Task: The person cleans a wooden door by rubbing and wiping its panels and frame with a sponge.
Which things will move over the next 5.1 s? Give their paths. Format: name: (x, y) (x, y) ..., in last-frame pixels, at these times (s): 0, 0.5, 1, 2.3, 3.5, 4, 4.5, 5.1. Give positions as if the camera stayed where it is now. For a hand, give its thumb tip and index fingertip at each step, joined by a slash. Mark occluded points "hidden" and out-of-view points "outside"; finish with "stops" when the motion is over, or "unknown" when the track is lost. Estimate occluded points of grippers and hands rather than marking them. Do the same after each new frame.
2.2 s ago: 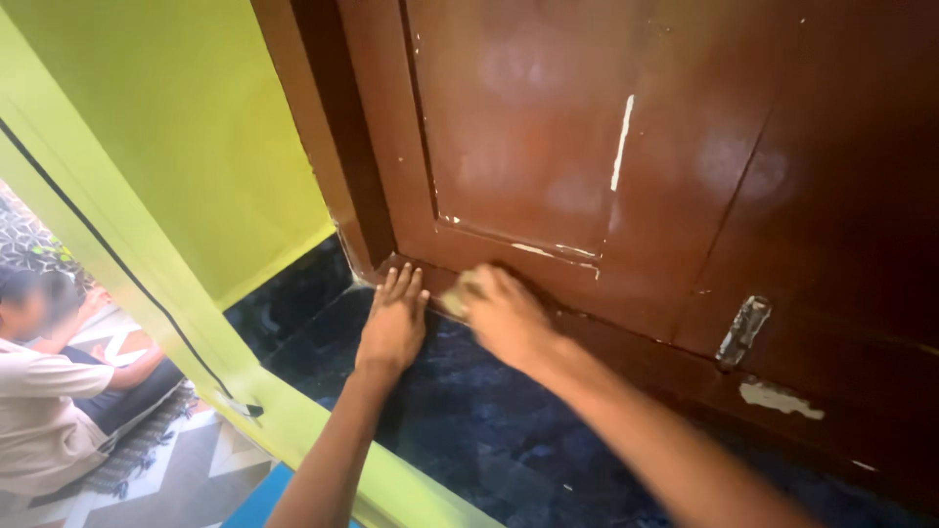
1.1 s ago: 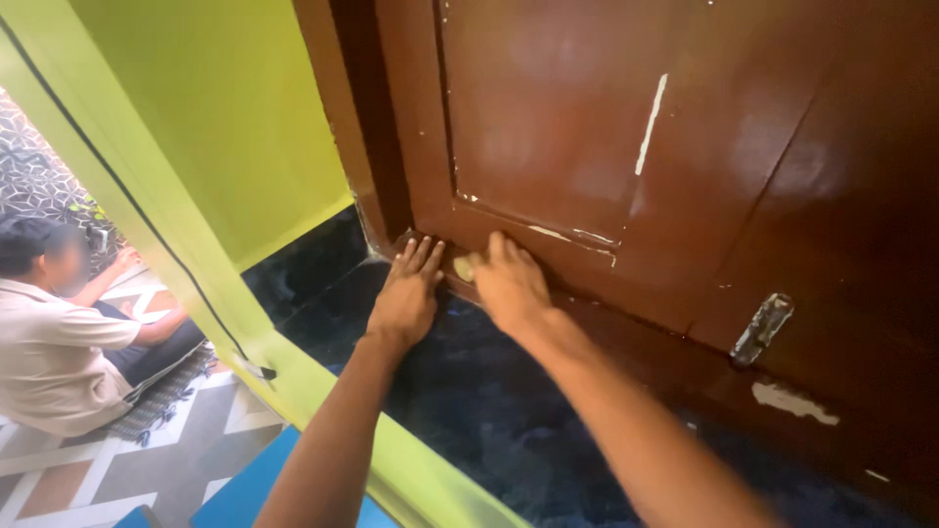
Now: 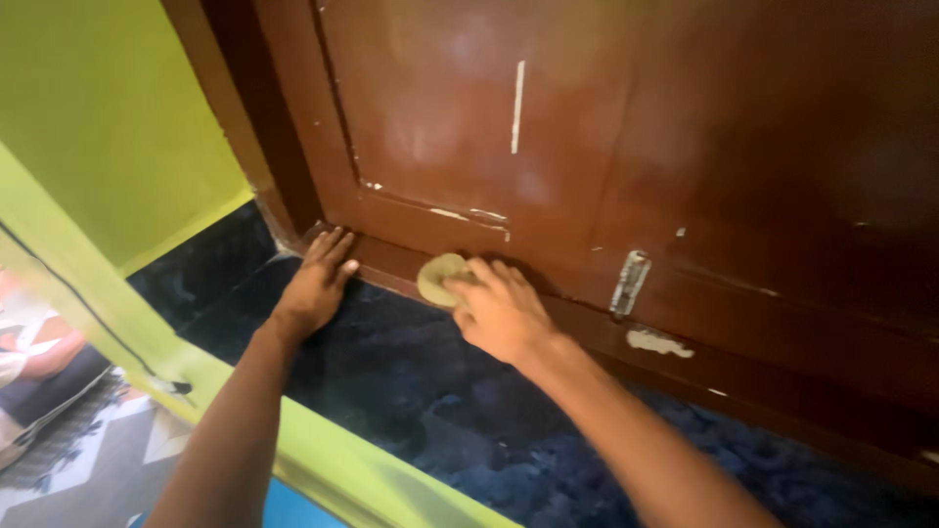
yellow-green sponge: (446, 280) (698, 356) (846, 415) (368, 248) (845, 411) (542, 312) (503, 309) (872, 406)
left hand: (352, 263)/(349, 233) (354, 262)/(351, 233) (644, 373)/(626, 354) (418, 281)/(404, 276) (563, 355)/(571, 329) (448, 324)/(449, 294) (496, 290)/(494, 270) (637, 390)/(639, 352)
right hand: (462, 311)/(447, 282) (728, 406)/(698, 360) (885, 467)/(860, 415) (371, 270)/(368, 247) (887, 462)/(863, 407) (562, 351)/(550, 318) (525, 356)/(505, 320) (898, 458)/(887, 410)

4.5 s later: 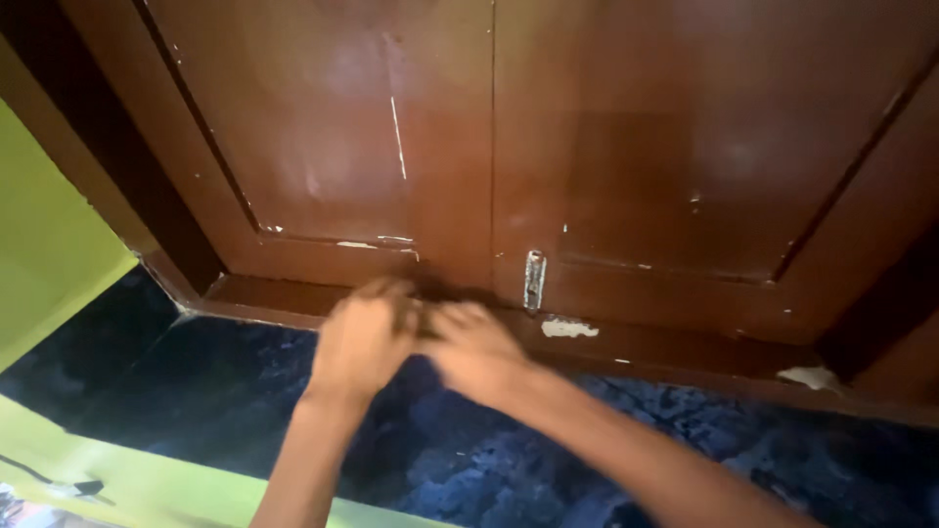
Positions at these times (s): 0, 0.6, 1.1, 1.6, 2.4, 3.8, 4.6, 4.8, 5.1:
yellow-green sponge: (424, 323) (751, 346) (713, 361) (699, 333) (707, 374) (689, 339) (464, 295) (586, 325) (752, 361)
left hand: (408, 307)/(404, 287) (558, 376)/(555, 339) (669, 432)/(672, 385) (575, 361)/(591, 336) (678, 381)/(688, 344) (661, 363)/(688, 325) (444, 321)/(457, 298) (560, 356)/(571, 339) (719, 384)/(746, 352)
right hand: (453, 364)/(428, 333) (776, 386)/(762, 347) (738, 398)/(721, 352) (723, 371)/(689, 338) (734, 408)/(691, 364) (887, 332)/outside (906, 340)/outside (912, 337)/outside (902, 336)/outside

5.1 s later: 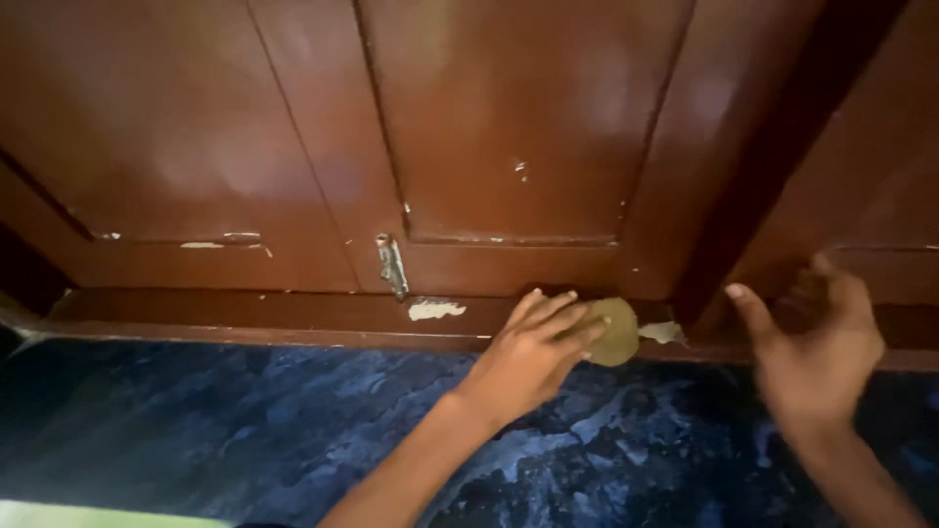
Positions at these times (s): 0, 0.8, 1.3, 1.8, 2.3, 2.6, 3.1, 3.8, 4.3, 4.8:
yellow-green sponge: (606, 331) (357, 311) (545, 326) (490, 328) (432, 316) (524, 314) (484, 315) (524, 311) (456, 322) (446, 310)
left hand: (577, 358)/(599, 323) (330, 345)/(351, 303) (514, 353)/(533, 329) (447, 355)/(492, 322) (390, 348)/(427, 306) (492, 338)/(519, 303) (457, 347)/(484, 309) (501, 342)/(518, 304) (416, 353)/(457, 316) (407, 339)/(442, 298)
right hand: (745, 291)/(818, 268) (744, 291)/(817, 263) (746, 293)/(822, 264) (753, 295)/(822, 265) (759, 300)/(836, 265) (579, 396)/(580, 320) (579, 385)/(594, 314) stops

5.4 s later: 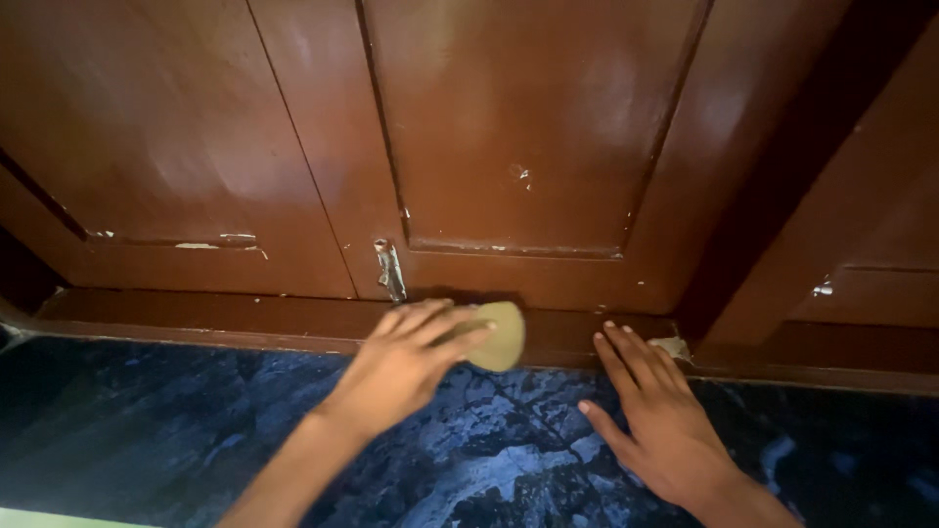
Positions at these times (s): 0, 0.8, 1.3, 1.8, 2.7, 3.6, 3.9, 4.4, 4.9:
yellow-green sponge: (491, 336) (522, 330) (505, 331) (474, 321) (434, 326) (512, 335) (418, 325) (536, 340) (444, 328)
left hand: (450, 361)/(488, 326) (491, 354)/(521, 321) (470, 360)/(505, 325) (436, 349)/(468, 312) (404, 363)/(436, 319) (473, 376)/(510, 332) (387, 363)/(412, 317) (502, 368)/(534, 330) (412, 366)/(447, 321)

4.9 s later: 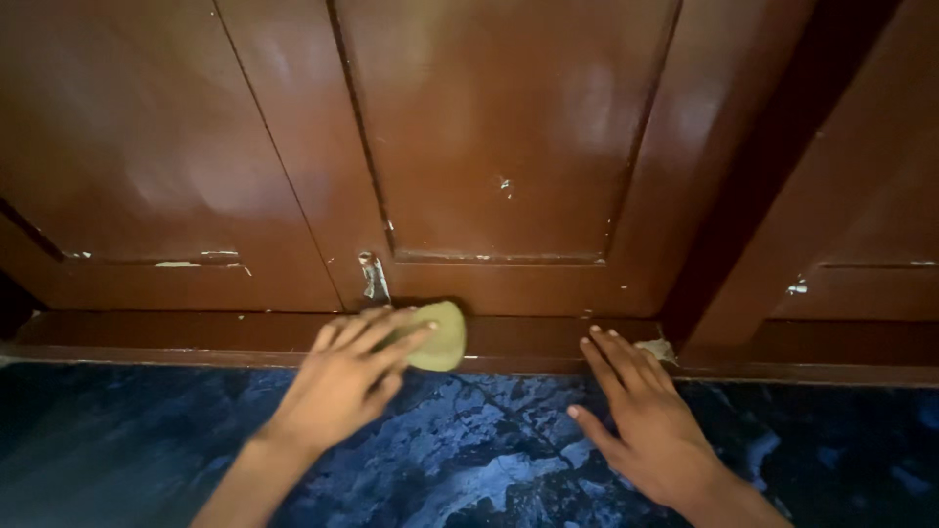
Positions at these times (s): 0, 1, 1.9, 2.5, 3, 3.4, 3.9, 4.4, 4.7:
yellow-green sponge: (431, 336) (547, 376) (558, 355) (571, 365) (658, 388) (577, 422) (453, 395) (494, 330) (373, 336)
left hand: (400, 375)/(434, 329) (488, 404)/(547, 371) (453, 376)/(479, 345) (459, 375)/(480, 351) (442, 376)/(473, 346) (363, 373)/(378, 336) (353, 371)/(361, 338) (330, 368)/(362, 342) (331, 363)/(353, 359)
right hand: (575, 409)/(588, 334) (557, 422)/(568, 332) (564, 407)/(562, 335) (568, 435)/(590, 361) (672, 443)/(683, 384) (570, 468)/(594, 445) (498, 478)/(492, 426) (487, 379)/(492, 351) (382, 371)/(369, 342)

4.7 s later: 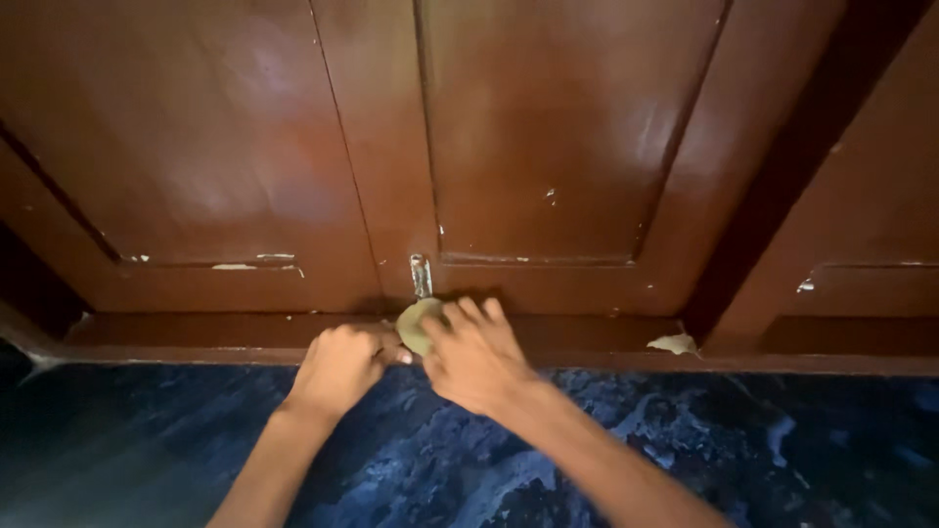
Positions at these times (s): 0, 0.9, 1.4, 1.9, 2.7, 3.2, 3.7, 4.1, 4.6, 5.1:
yellow-green sponge: (425, 326) (535, 336) (238, 331) (192, 333) (613, 344) outside (497, 248) outside outside outside
left hand: (383, 354)/(403, 350) (277, 383)/(273, 347) (196, 393)/(177, 361) (171, 384)/(167, 346) (422, 375)/(444, 339) (434, 358)/(443, 346) (441, 282)/(446, 223) (437, 290)/(447, 220) (424, 293)/(435, 225) (426, 298)/(437, 229)
right hand: (436, 357)/(422, 331) (565, 363)/(540, 331) (274, 363)/(248, 328) (244, 369)/(212, 331) (640, 387)/(598, 336) (643, 69)/outside (542, 261)/(500, 237) outside outside (451, 1)/outside

